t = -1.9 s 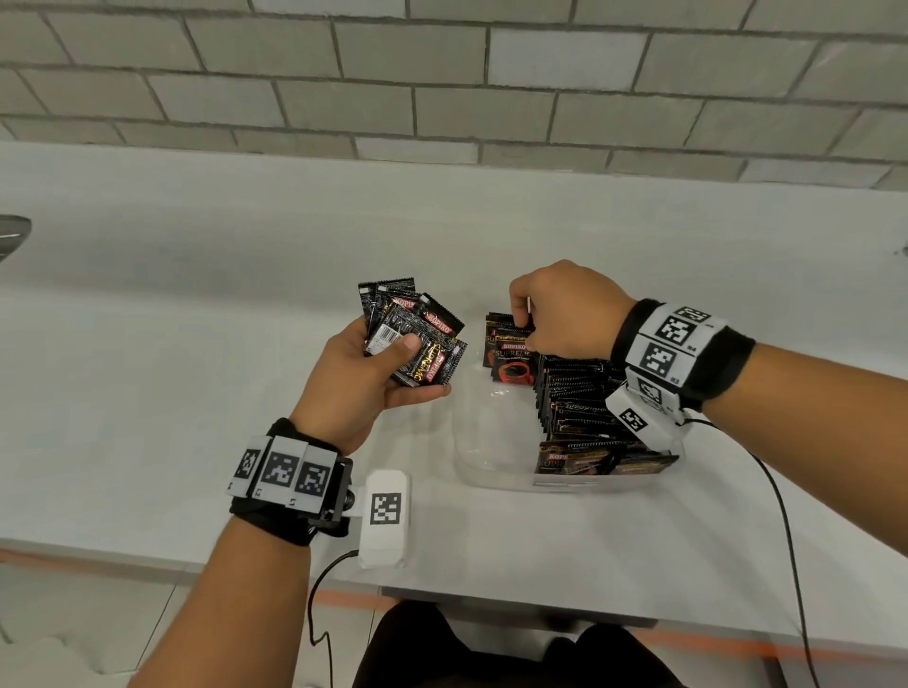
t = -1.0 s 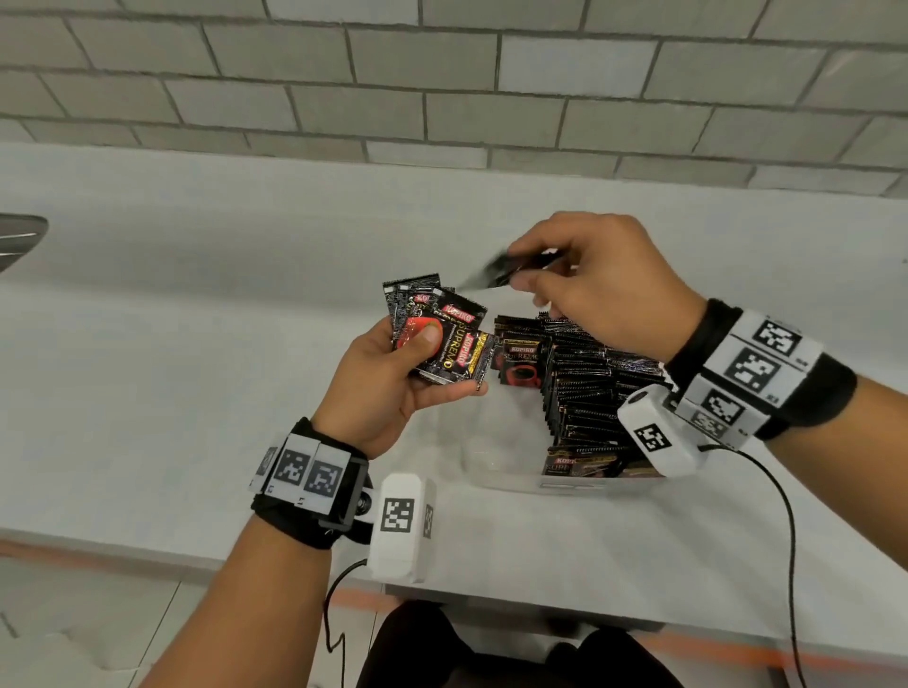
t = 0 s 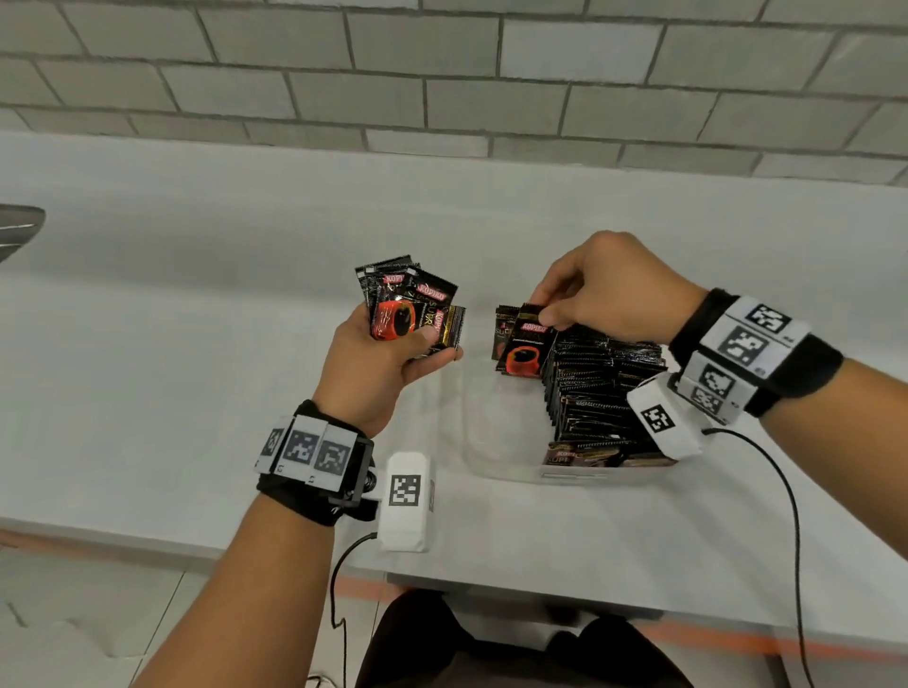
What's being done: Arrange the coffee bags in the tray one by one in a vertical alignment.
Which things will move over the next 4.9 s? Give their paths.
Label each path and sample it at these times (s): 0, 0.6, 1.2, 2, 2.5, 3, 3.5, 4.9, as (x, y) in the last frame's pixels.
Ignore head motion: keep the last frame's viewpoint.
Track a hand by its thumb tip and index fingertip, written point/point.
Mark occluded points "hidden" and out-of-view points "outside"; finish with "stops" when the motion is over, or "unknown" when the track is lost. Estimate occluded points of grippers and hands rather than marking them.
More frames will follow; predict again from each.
bunch of black coffee bags: (406, 301) (436, 320) (428, 297) (417, 315) (419, 313) (458, 305) (454, 306) (434, 319)
black coffee bag with red cup: (528, 346) (523, 353) (524, 367) hidden hidden hidden hidden hidden
black coffee bag with red cup: (416, 322) (445, 337) (476, 309) (522, 350) (524, 356) (529, 360) (529, 360) hidden
black coffee bag with red cup: hidden hidden hidden (437, 326) (434, 327) (496, 329) (490, 327) (522, 358)
left hand: (432, 334)/(420, 308) (441, 359)/(448, 319) (464, 330)/(458, 302) (436, 341)/(434, 320) (431, 357)/(444, 321) (478, 335)/(483, 314) (473, 338)/(488, 321) (438, 354)/(455, 330)
right hand: (541, 322)/(533, 307) (534, 332)/(533, 325) (504, 344)/(507, 292) (538, 330)/(529, 320) (537, 336)/(534, 331) (516, 323)/(508, 287) (516, 306)/(510, 297) (530, 341)/(537, 333)

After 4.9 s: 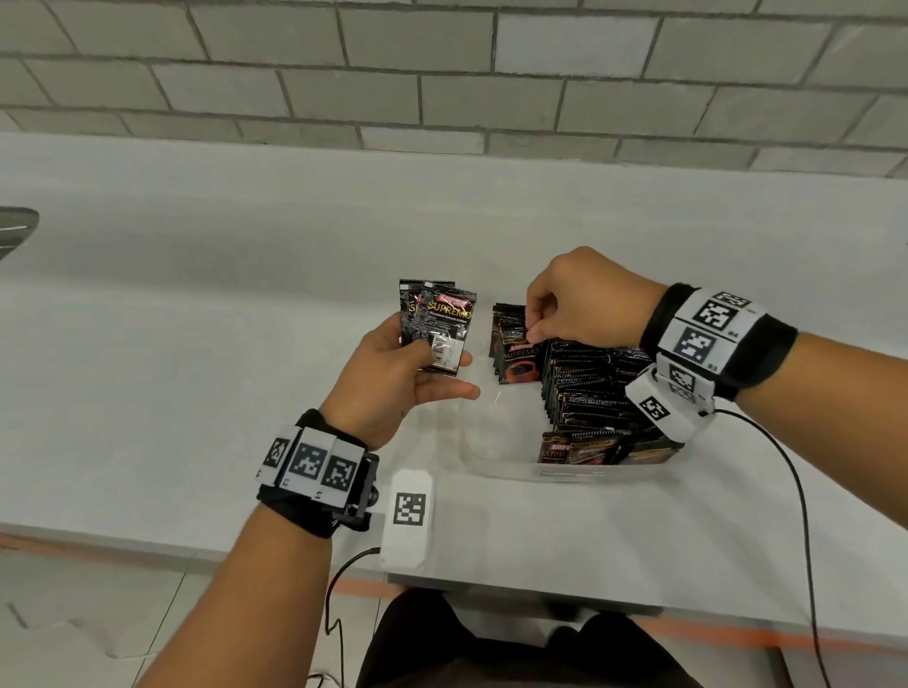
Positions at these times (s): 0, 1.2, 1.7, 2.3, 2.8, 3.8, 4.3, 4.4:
black coffee bag with red cup: (445, 329) (489, 306) (497, 337) (511, 338) (520, 364) (521, 369) hidden hidden
black coffee bag with red cup: hidden (422, 300) (436, 293) (404, 300) (449, 329) (492, 316) (519, 362) (522, 366)
left hand: (434, 353)/(451, 329) (472, 347)/(456, 315) (472, 330)/(462, 295) (429, 333)/(417, 309) (440, 337)/(434, 324) (491, 378)/(475, 347) (505, 393)/(498, 368) (513, 383)/(501, 372)
right hand: (527, 339)/(535, 331) (547, 275)/(531, 288) (537, 283)/(517, 299) (525, 323)/(521, 311) (524, 351)/(536, 337) (515, 285)/(510, 257) (510, 349)/(507, 337) (514, 352)/(509, 340)

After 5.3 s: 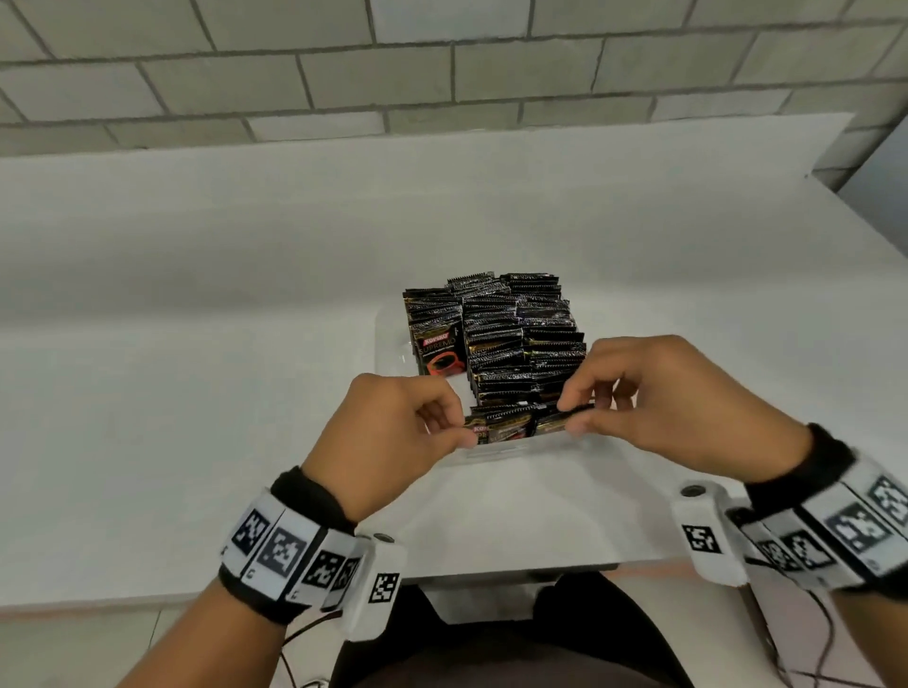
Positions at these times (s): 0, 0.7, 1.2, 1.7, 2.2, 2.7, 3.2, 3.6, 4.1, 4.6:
left hand: (476, 440)/(458, 431) (492, 433)/(476, 422) (488, 440)/(465, 423) (484, 424)/(457, 394) (491, 417)/(484, 376) (472, 389)/(481, 346) (478, 364)/(480, 321) (424, 345)/(402, 300) (415, 325)/(392, 277) (385, 396)/(382, 349)
right hand: (571, 432)/(567, 414) (581, 430)/(576, 417) (585, 431)/(582, 388) (587, 416)/(587, 382) (606, 358)/(594, 349) (571, 332)/(566, 328) (572, 314)/(564, 305) (571, 278)/(560, 265) (565, 279)/(555, 269) (602, 363)/(603, 341)

